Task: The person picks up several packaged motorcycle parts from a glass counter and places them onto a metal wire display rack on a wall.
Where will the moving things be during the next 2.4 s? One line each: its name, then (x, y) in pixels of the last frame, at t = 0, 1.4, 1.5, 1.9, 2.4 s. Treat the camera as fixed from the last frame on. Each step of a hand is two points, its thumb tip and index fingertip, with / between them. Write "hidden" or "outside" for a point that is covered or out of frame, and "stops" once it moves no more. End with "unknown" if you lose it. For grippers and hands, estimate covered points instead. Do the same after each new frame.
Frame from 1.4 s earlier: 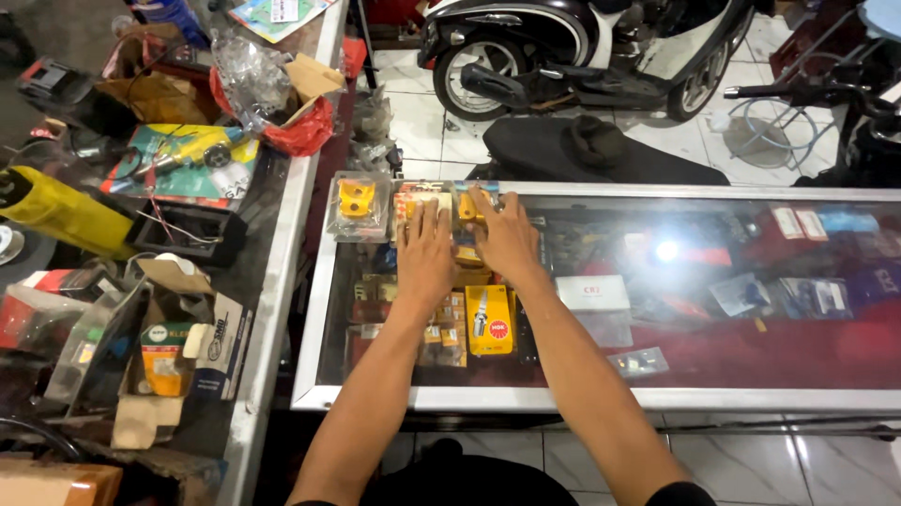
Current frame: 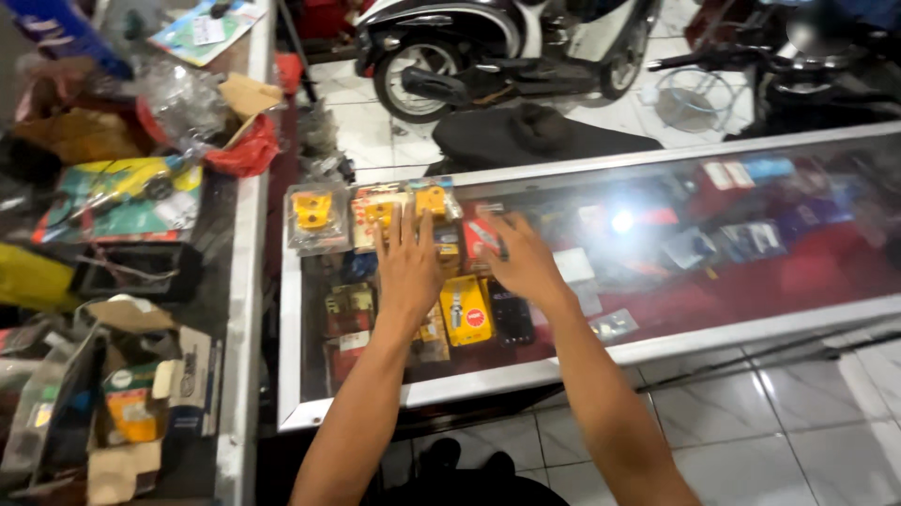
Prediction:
left hand: (432, 253)/(426, 213) outside outside outside unknown
right hand: (481, 251)/(482, 210) outside outside outside unknown

